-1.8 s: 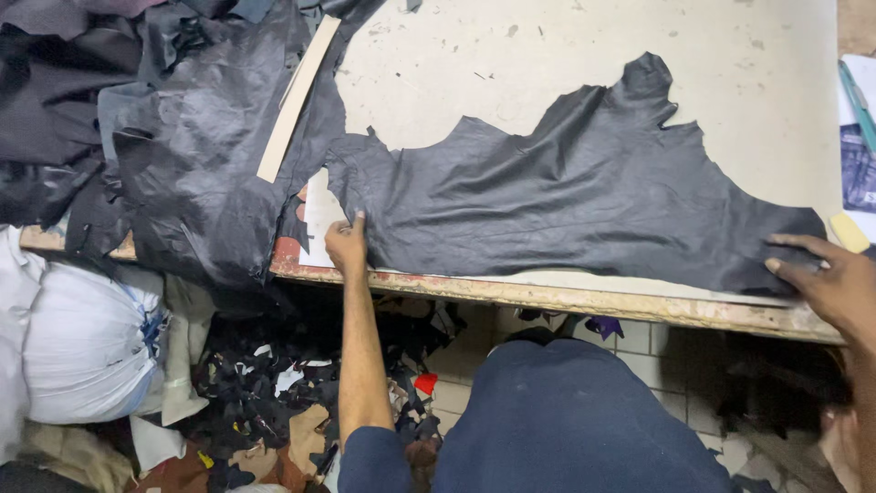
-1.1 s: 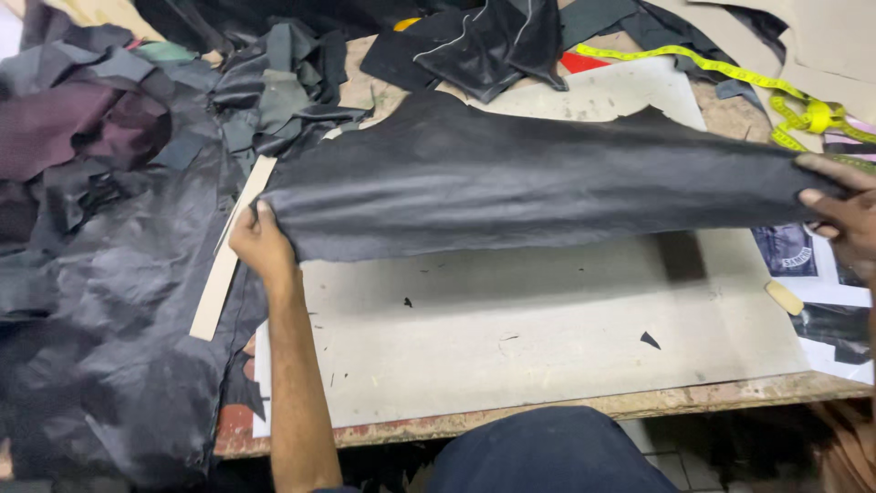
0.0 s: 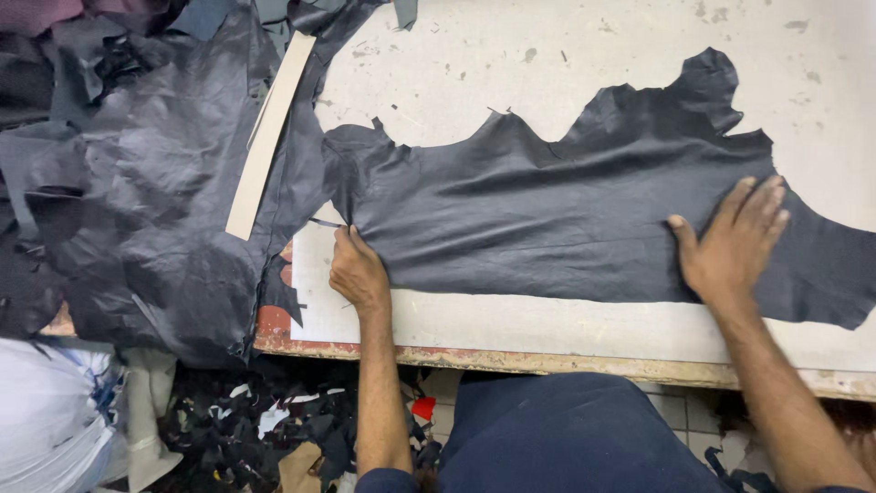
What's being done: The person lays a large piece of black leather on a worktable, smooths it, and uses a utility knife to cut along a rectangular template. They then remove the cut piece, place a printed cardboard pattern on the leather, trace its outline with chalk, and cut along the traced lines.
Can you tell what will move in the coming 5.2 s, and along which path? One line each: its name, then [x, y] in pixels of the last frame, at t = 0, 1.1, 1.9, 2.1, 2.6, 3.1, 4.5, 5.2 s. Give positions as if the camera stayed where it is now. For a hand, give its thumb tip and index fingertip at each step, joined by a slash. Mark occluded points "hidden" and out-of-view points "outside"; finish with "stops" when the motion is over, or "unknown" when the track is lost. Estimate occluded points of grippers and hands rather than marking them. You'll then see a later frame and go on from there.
large black leather piece: [561, 208] [569, 234] [589, 214] [594, 213] [586, 214] [527, 220] [578, 210] [578, 210]
left hand: [353, 229]/[348, 236] [399, 177]/[373, 139] [343, 148]/[334, 143] [338, 143]/[328, 145] [322, 139]/[315, 145] [308, 134]/[302, 134] [516, 145]/[512, 95] [517, 124]/[481, 82]
right hand: [664, 218]/[744, 180] [640, 140]/[668, 83] [764, 233]/[808, 191] [660, 233]/[700, 179] [449, 302]/[432, 245] [395, 214]/[362, 193] [766, 264]/[803, 221] [781, 260]/[822, 213]

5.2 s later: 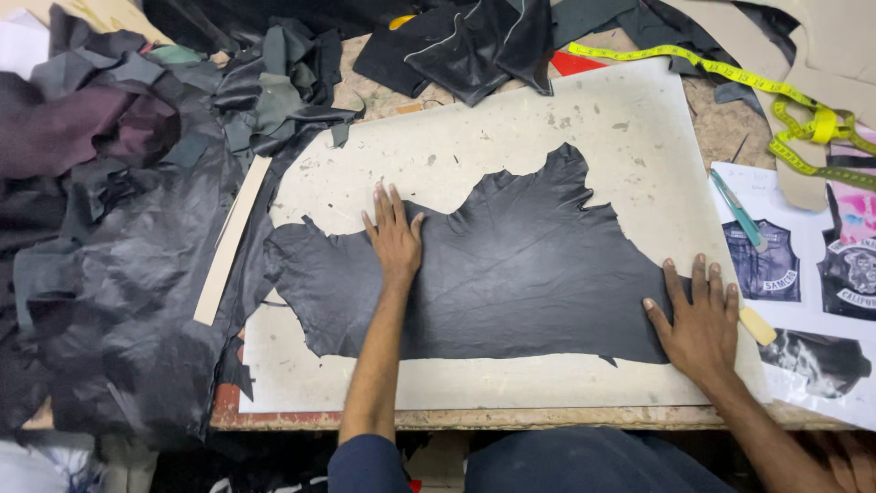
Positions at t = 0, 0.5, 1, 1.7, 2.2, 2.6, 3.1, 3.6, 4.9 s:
dark green rectangular template: [482, 48] [482, 48] [541, 176] [687, 492] [531, 315] [508, 306] [511, 300] [522, 303] [512, 307]
left hand: [424, 213]/[389, 185] [751, 375]/[727, 315] [516, 334]/[498, 316] outside [424, 288]/[409, 282] [403, 280]/[394, 277] [404, 278]/[394, 278] [410, 282]/[398, 275] [419, 334]/[408, 298]
right hand: [646, 304]/[670, 261] [526, 117]/[507, 106] unknown

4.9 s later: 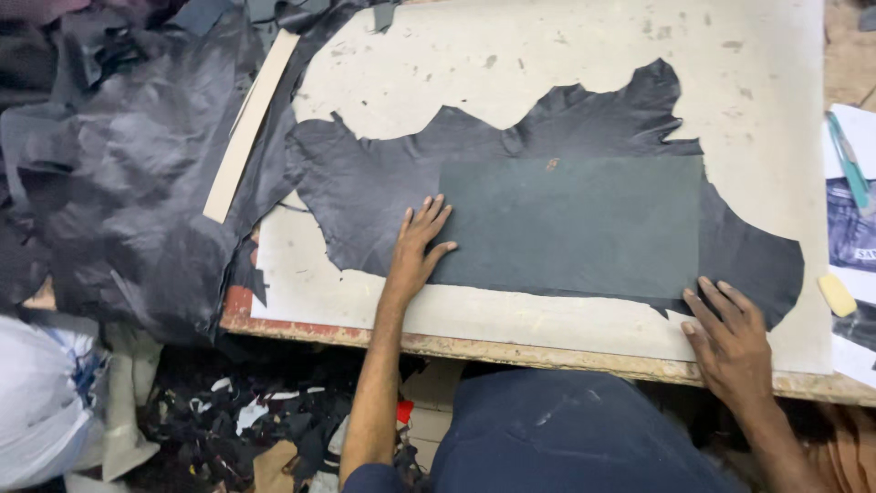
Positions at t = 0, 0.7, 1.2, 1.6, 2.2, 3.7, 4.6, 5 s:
teal utility knife: [849, 162] [849, 162] [849, 162] [849, 162] [849, 162] [694, 180] [734, 300] [758, 213]
small black leather offcut: hidden hidden hidden hidden hidden hidden [742, 274] [811, 105]
left hand: [455, 245]/[449, 205] [456, 254]/[455, 212] [456, 258]/[456, 214] [457, 257]/[458, 214] [470, 250]/[466, 206] [678, 268]/[695, 169] [681, 274]/[690, 170] [689, 273]/[697, 165]
right hand: [687, 322]/[689, 293] [696, 315]/[702, 297] [691, 297]/[705, 300] [694, 300]/[706, 286] [750, 308]/[756, 274] [701, 195]/[708, 177] [745, 319]/[748, 293] [779, 233]/[783, 218]

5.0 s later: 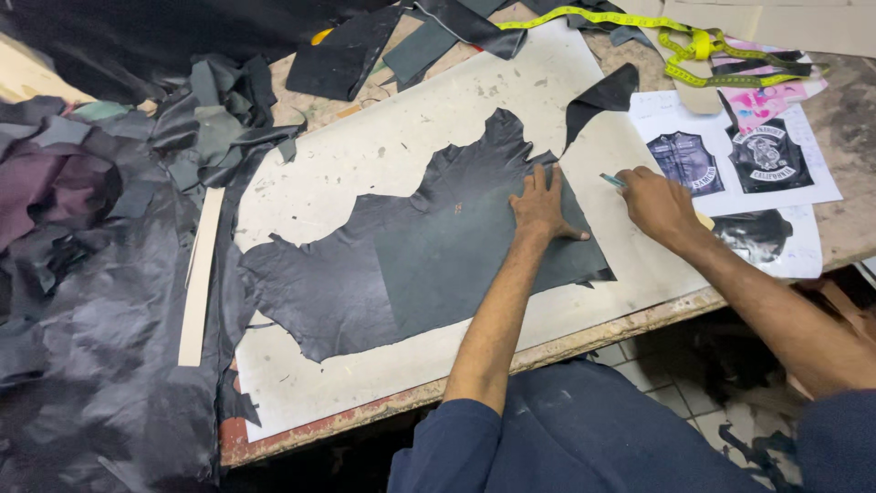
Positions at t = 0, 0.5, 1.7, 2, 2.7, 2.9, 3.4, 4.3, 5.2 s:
teal utility knife: [616, 181] [479, 206] [484, 194] [557, 165] [540, 247] [526, 258] [582, 222] [688, 300] [774, 236]
left hand: [588, 242]/[554, 164] [390, 250]/[377, 216] [386, 262]/[379, 222] [386, 262]/[381, 221] [388, 243]/[382, 202] [456, 237]/[451, 208] [480, 241]/[467, 218] [554, 216]/[558, 193] [597, 277]/[570, 211]
right hand: [624, 188]/[622, 177] [469, 212]/[455, 205] [479, 209]/[459, 201] [552, 175]/[530, 168] [544, 251]/[545, 232] [508, 255]/[498, 227] [593, 224]/[592, 195] [690, 312]/[690, 288] [807, 242]/[800, 235]

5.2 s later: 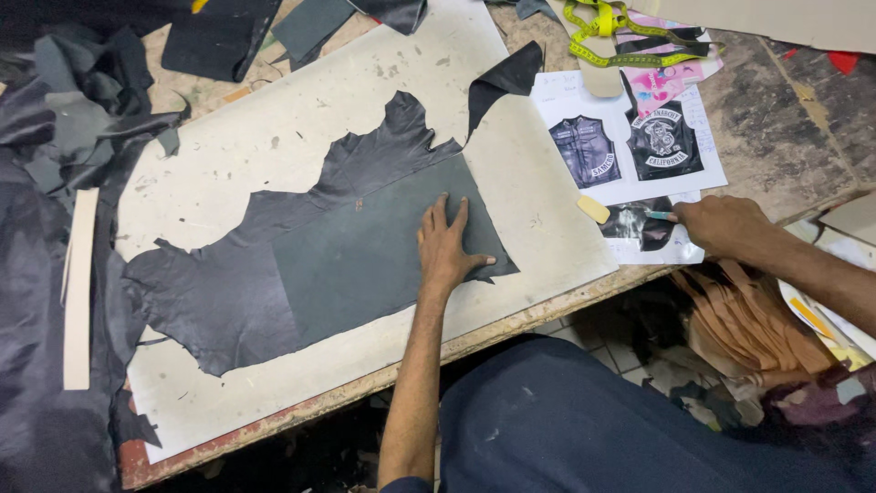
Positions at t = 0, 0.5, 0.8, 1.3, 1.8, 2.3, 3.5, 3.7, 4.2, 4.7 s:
dark green rectangular template: [383, 252] [383, 252] [383, 252] [383, 252] [383, 252] [383, 252] [393, 239] stops
teal utility knife: [662, 215] [673, 217] [593, 235] [404, 284] [350, 329] [365, 321] [496, 235] [493, 220] stops
left hand: [492, 266]/[463, 200] [488, 254]/[458, 194] [364, 276]/[359, 253] [297, 326]/[302, 305] [313, 326]/[312, 301] [314, 325]/[312, 298] [318, 327]/[313, 301] [315, 325]/[312, 301] [322, 317]/[303, 306] [309, 316]/[284, 278]
right hand: [687, 223]/[683, 214] [698, 224]/[701, 218] [611, 254]/[602, 239] [421, 286]/[413, 277] [355, 328]/[357, 320] [375, 318]/[367, 310] [501, 238]/[504, 231] [498, 231]/[495, 214] [497, 242]/[484, 215] [497, 241]/[482, 215]

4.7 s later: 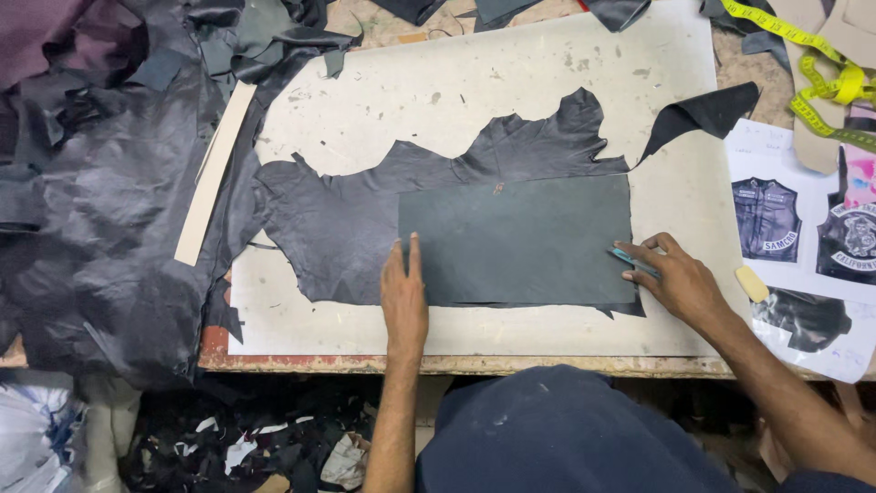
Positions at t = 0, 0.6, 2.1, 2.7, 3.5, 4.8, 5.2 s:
teal utility knife: [632, 262] [761, 283] [656, 248] [584, 274] [570, 268] [432, 294] [429, 298]
pale yellow chalk block: [751, 283] [750, 281] hidden [596, 296] [584, 286] stops
left hand: [417, 281]/[411, 239] [494, 280]/[447, 252] [499, 275]/[448, 244] [500, 277]/[450, 245] [501, 277]/[448, 243] [408, 275]/[420, 262] [424, 272]/[410, 260]
right hand: [627, 278]/[619, 247] [747, 296]/[768, 273] [666, 259]/[654, 246] [589, 291]/[579, 277] [578, 284]/[560, 263] [445, 298]/[421, 295] [450, 301]/[425, 297]

